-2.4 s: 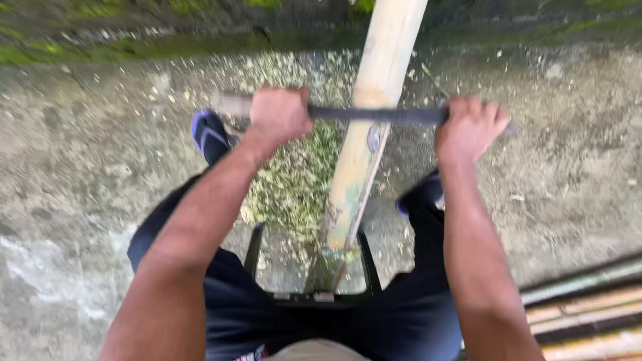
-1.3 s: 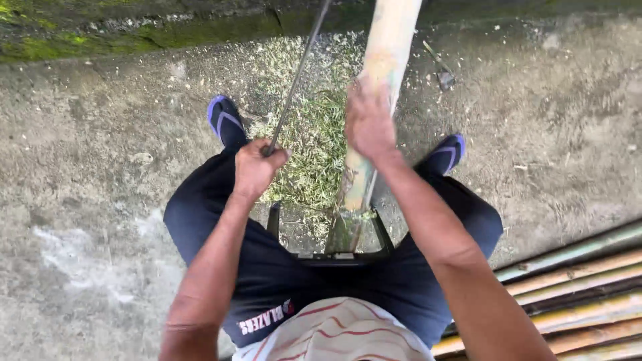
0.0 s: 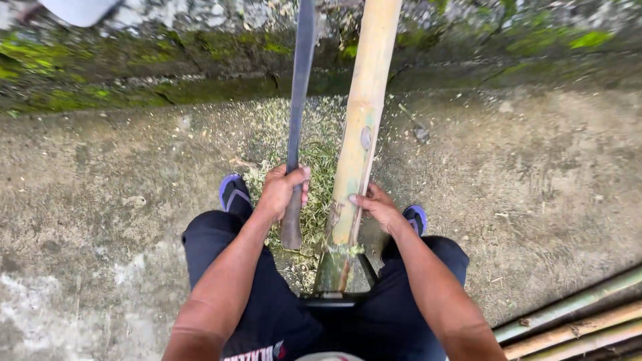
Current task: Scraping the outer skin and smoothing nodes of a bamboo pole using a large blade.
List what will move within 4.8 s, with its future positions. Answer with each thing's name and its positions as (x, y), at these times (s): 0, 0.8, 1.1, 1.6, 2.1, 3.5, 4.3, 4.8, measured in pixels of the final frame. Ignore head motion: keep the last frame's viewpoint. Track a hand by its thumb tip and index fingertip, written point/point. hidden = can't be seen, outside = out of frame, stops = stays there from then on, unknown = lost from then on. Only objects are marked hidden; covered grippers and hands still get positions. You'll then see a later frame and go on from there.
machete with wooden handle: (298, 105) (315, 103) (314, 117) (305, 113) (331, 146) (391, 132) (399, 130) (415, 132)
pale scraped bamboo pole: (361, 135) (376, 120) (375, 132) (370, 128) (366, 131) hidden (361, 123) (364, 160)
left hand: (307, 172)/(305, 174) (326, 171)/(326, 171) (327, 170)/(328, 171) (318, 176)/(317, 178) (336, 196)/(330, 199) unknown
right hand: (352, 198)/(355, 183) (354, 194)/(358, 175) (353, 199)/(358, 177) (347, 215)/(348, 207) (368, 206)/(363, 206) (397, 131)/(379, 134) (403, 132)/(384, 132) (418, 139)/(399, 134)

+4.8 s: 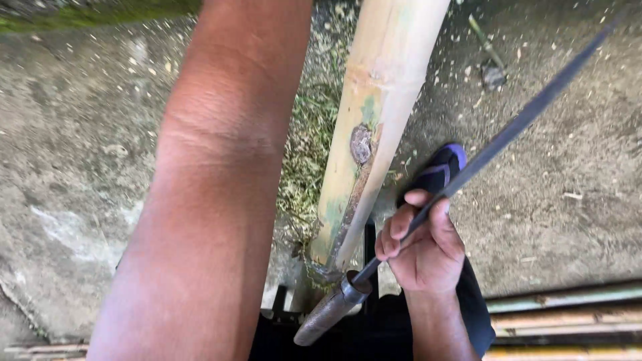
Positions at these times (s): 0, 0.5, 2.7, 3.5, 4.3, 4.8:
machete with wooden handle: (446, 193) (453, 217) (337, 210) (316, 223) (309, 253) (256, 245)
pale scraped bamboo pole: (349, 238) (346, 304) (346, 304) (346, 304) (346, 304) (364, 259)
right hand: (450, 204)/(416, 196) (463, 223)/(427, 213) (422, 221)/(455, 193) (408, 239)/(440, 212) (352, 295)/(414, 263) (328, 307)/(344, 269)

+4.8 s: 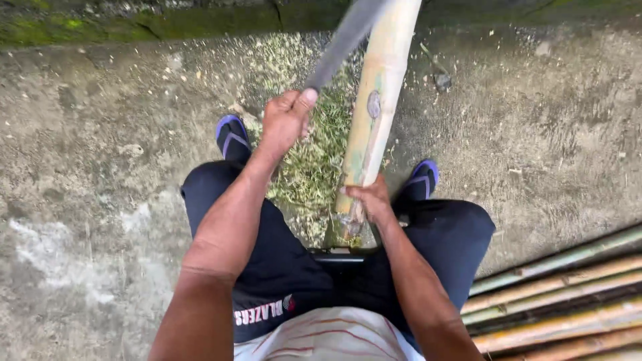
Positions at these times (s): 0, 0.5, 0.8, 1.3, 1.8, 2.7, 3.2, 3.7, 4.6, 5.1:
machete with wooden handle: (319, 78) (306, 72) (303, 65) (319, 79) (294, 156) (286, 134) (280, 60) (270, 109) (257, 103) (247, 95)
pale scraped bamboo pole: (373, 115) (370, 97) (370, 100) (367, 118) (368, 138) (368, 138) (368, 138) (368, 138) (367, 72) (369, 65)
black plastic stool: (338, 257) (338, 257) (338, 257) (338, 257) (353, 250) (352, 246) (326, 215) stops
left hand: (315, 94)/(311, 112) (304, 87)/(299, 110) (301, 78)/(300, 103) (319, 83)/(314, 104) (326, 95)/(323, 111) (305, 90)/(306, 102) (284, 78)/(289, 101) (281, 112)/(286, 128) (266, 127)/(273, 141) (262, 134)/(268, 145)
right hand: (344, 191)/(353, 169) (352, 154)/(365, 133) (352, 154)/(365, 131) (357, 148)/(379, 128) (293, 254)/(287, 245) (301, 248)/(293, 241) (385, 186)/(387, 168) (460, 181)/(459, 170) (366, 14)/outside unknown

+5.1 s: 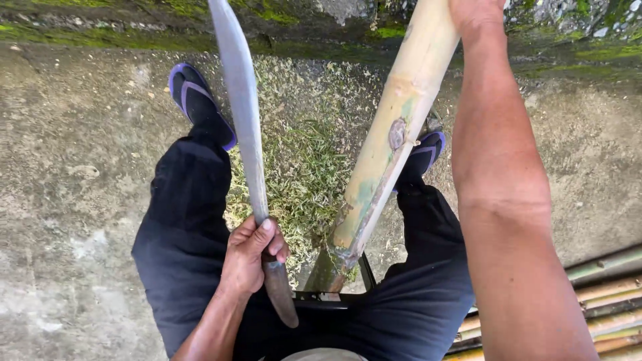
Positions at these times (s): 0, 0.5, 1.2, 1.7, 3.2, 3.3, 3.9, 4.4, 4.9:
machete with wooden handle: (253, 170) (269, 176) (377, 96) (384, 88) (366, 141) (369, 135) (344, 212) (360, 132) (357, 168)
pale scraped bamboo pole: (399, 149) (405, 147) (401, 207) stops
left hand: (268, 220)/(274, 231) (283, 221)/(286, 234) (364, 108)/(341, 127) (379, 93)/(351, 94) (364, 148)/(340, 149) (369, 148)/(341, 148) (346, 210)/(321, 206) (358, 132)/(332, 131) (356, 175)/(329, 170)

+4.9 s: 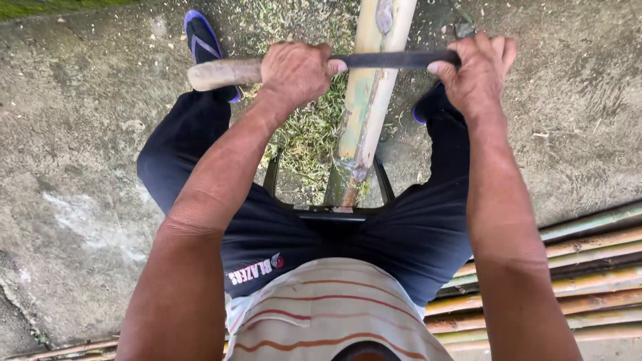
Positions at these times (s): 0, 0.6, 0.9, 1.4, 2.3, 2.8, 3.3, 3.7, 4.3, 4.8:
machete with wooden handle: (349, 62) (341, 104) outside (355, 3) (351, 36) outside outside outside (354, 30) outside
left hand: (345, 66)/(320, 69) (326, 99)/(310, 102) (343, 1)/(322, 6) (341, 14)/(320, 28) (339, 27)/(316, 44) outside/(319, 11) outside outside (342, 32)/(316, 41) outside/(311, 4)
right hand: (430, 68)/(442, 55) (413, 97)/(428, 83) outside (438, 14)/outside (437, 27)/(448, 12) outside outside outside (444, 34)/(465, 20) outside

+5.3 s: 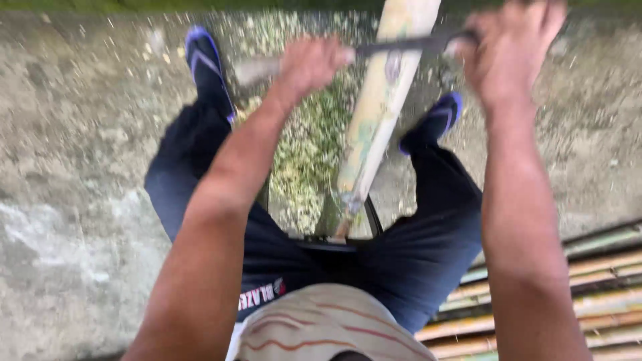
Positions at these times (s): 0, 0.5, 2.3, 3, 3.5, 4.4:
machete with wooden handle: (371, 49) (360, 91) (370, 27) (340, 147) (334, 175) (338, 108)
pale scraped bamboo pole: (379, 105) (379, 105) (379, 105) (379, 105) (379, 105) (388, 122)
left hand: (351, 43)/(332, 52) (345, 88)/(321, 98) (363, 30)/(338, 31) (333, 154)/(315, 148) (329, 177)/(311, 170) (326, 132)/(320, 152)
right hand: (465, 44)/(476, 20) (442, 101)/(454, 87) unknown

